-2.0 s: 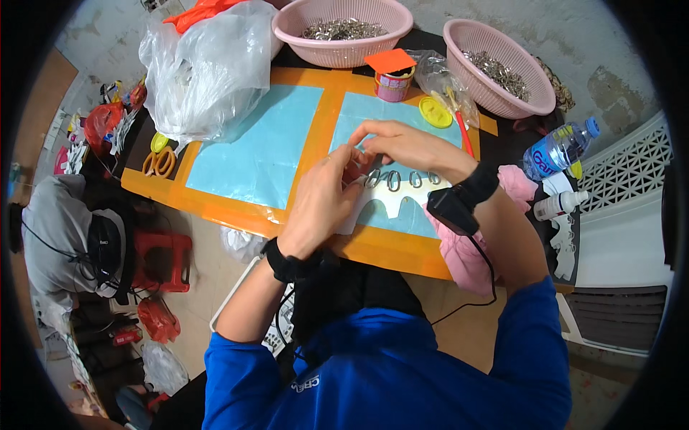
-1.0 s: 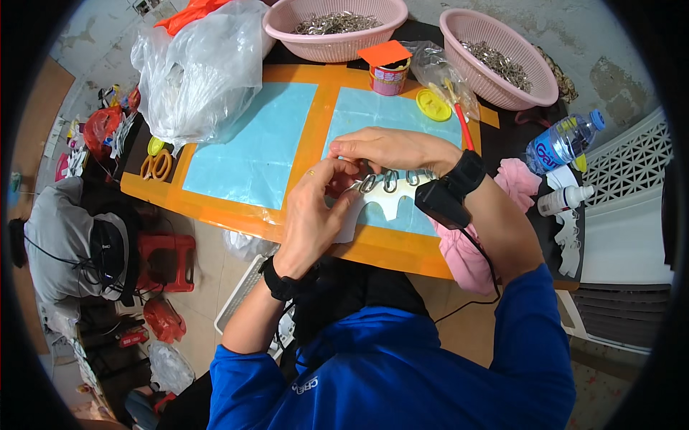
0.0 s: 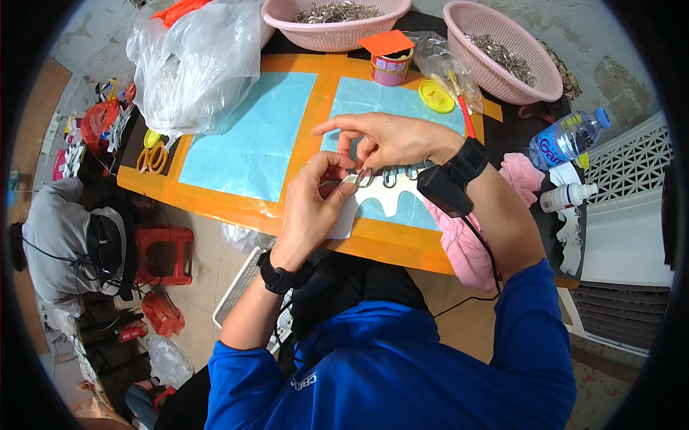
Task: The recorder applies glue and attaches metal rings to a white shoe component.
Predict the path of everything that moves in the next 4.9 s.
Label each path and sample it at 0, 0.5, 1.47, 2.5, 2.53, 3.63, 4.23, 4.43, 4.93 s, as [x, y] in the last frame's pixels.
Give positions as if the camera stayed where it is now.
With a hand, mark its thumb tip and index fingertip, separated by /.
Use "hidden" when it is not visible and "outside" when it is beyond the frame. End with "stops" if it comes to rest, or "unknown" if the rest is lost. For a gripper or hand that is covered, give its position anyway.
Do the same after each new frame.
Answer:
left hand: [352, 186]/[347, 167] [352, 185]/[349, 165] [355, 192]/[357, 180] [352, 214]/[363, 185] [355, 216]/[363, 185] [381, 228]/[362, 185] [381, 226]/[364, 181] stops
right hand: [369, 169]/[313, 136] [366, 166]/[316, 121] [366, 165]/[318, 119] [366, 163]/[316, 115] [367, 163]/[317, 116] [367, 164]/[318, 112] [366, 163]/[331, 116] [372, 152]/[338, 112] [373, 161]/[346, 129]

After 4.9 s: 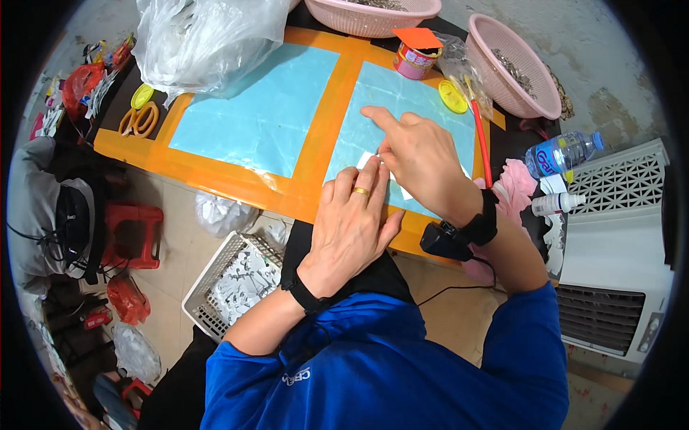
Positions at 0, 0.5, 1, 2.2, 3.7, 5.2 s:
white shoe component: [401, 187] [405, 189] [398, 167] [382, 178] [401, 179] [405, 179]
left hand: [393, 214]/[385, 163] [397, 214]/[386, 166] [396, 216]/[386, 172] [349, 190]/[373, 159] [357, 209]/[378, 172] [370, 213]/[378, 173]
right hand: [390, 148]/[369, 112] [388, 153]/[375, 119] [388, 162]/[383, 137] [391, 188]/[382, 153] [390, 150]/[386, 144] [372, 154]/[376, 145]

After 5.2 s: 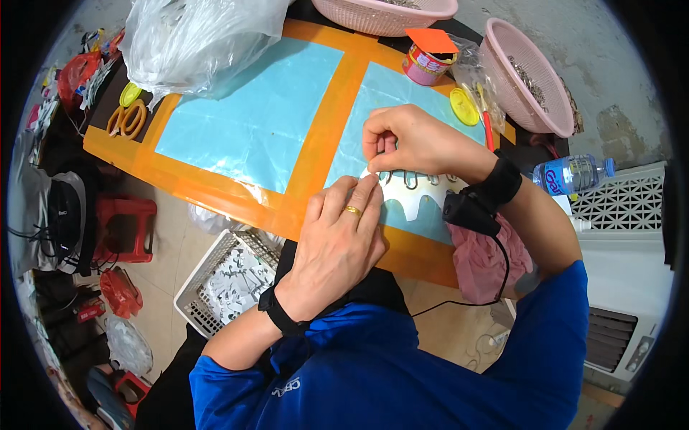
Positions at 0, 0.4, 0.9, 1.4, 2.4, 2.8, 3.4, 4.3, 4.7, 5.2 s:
left hand: [367, 230]/[378, 189] [369, 228]/[379, 189] [368, 227]/[379, 184] [370, 225]/[380, 186] [370, 238]/[377, 185] [364, 245]/[383, 180] [381, 229]/[386, 192] [381, 233]/[391, 194] stops
right hand: [373, 166]/[377, 157] [395, 172]/[387, 170] [402, 178]/[403, 174] [401, 179]/[398, 171] [401, 193]/[393, 184] [405, 195]/[394, 185] [413, 197]/[404, 186] [415, 178]/[404, 171] [406, 185]/[406, 179] [405, 190]/[401, 185]

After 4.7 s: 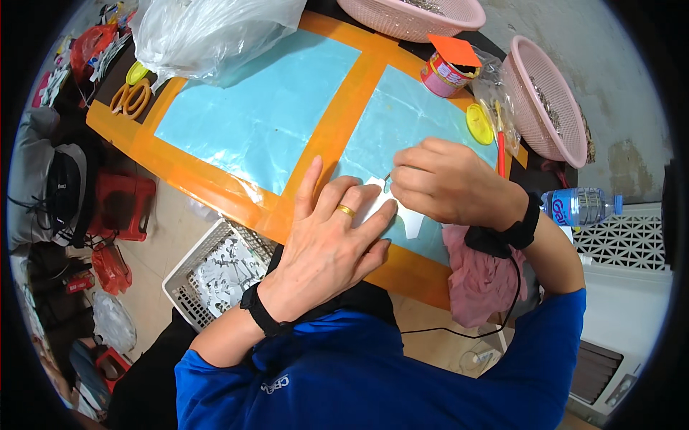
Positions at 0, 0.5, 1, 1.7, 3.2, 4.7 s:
white shoe component: [405, 213] [403, 216] [404, 219] [408, 215] [400, 211] [385, 222]
oval metal ring: [389, 182] [391, 182] [392, 185] [389, 181] [392, 183] [397, 198]
left hand: [378, 246]/[393, 208] [377, 248]/[392, 208] [372, 253]/[388, 209] [379, 239]/[397, 197] [365, 239]/[374, 196] [382, 206]/[363, 190]
right hand: [412, 199]/[413, 193] [411, 205]/[407, 199] [414, 208]/[413, 203] [419, 203]/[414, 193] [421, 218]/[397, 190] [395, 216]/[402, 212]

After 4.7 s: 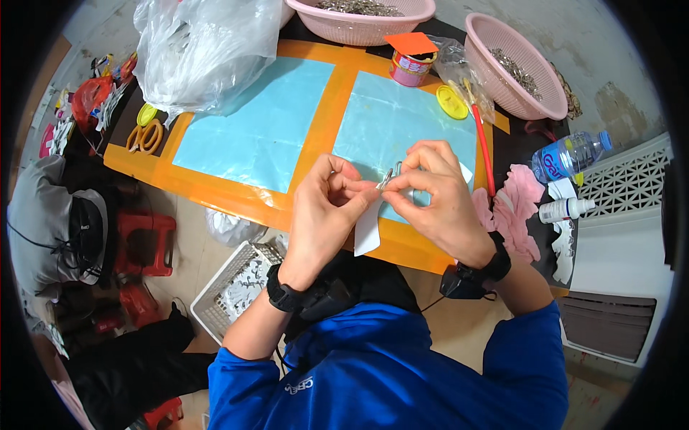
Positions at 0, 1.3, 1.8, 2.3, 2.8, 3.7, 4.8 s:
white shoe component: [379, 202] [389, 197] [388, 194] [397, 195] [393, 196] [391, 198] [386, 207]
oval metal ring: [385, 180] [371, 182] [375, 181] [381, 188] [376, 185] [371, 185] [367, 184]
left hand: [373, 189]/[354, 177] [360, 194]/[343, 174] [359, 193]/[342, 171] [368, 204]/[354, 182] [366, 199]/[349, 177] [353, 188]/[346, 172] [362, 224]/[374, 202]
right hand: [388, 196]/[393, 191] [376, 198]/[381, 195] [381, 195]/[387, 194] [381, 201]/[388, 201] [377, 200]/[384, 198] [405, 204]/[403, 199] [389, 192]/[387, 184]

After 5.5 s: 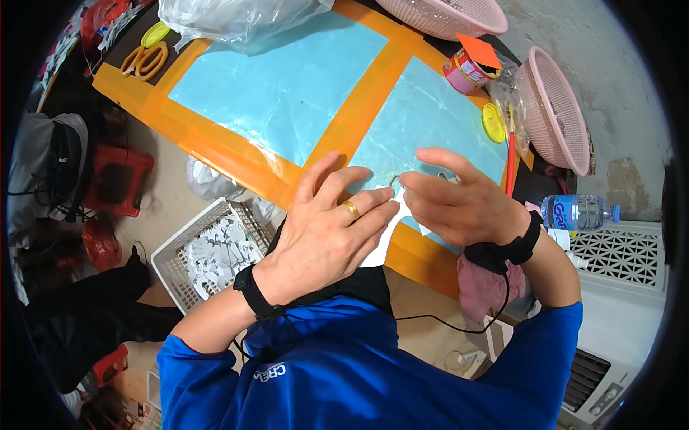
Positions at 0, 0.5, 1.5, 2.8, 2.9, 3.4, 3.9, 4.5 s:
white shoe component: [403, 210] [405, 210] [413, 215] [393, 217] [395, 211] [425, 212] [417, 212] [427, 229]
oval metal ring: hidden hidden [415, 189] [415, 189] [415, 189] [415, 189] [415, 191] [423, 209]
left hand: [376, 227]/[395, 207] [371, 231]/[396, 205] [375, 249]/[394, 209] [369, 205]/[371, 193] [370, 203]/[372, 190] [389, 213]/[413, 204] [402, 220]/[417, 164] [415, 233]/[422, 171]
right hand: [418, 206]/[420, 200] [421, 214]/[419, 201] [430, 224]/[403, 202] [416, 232]/[407, 206] [419, 234]/[410, 210] [445, 205]/[438, 182] [435, 199]/[427, 182] [436, 206]/[432, 192]

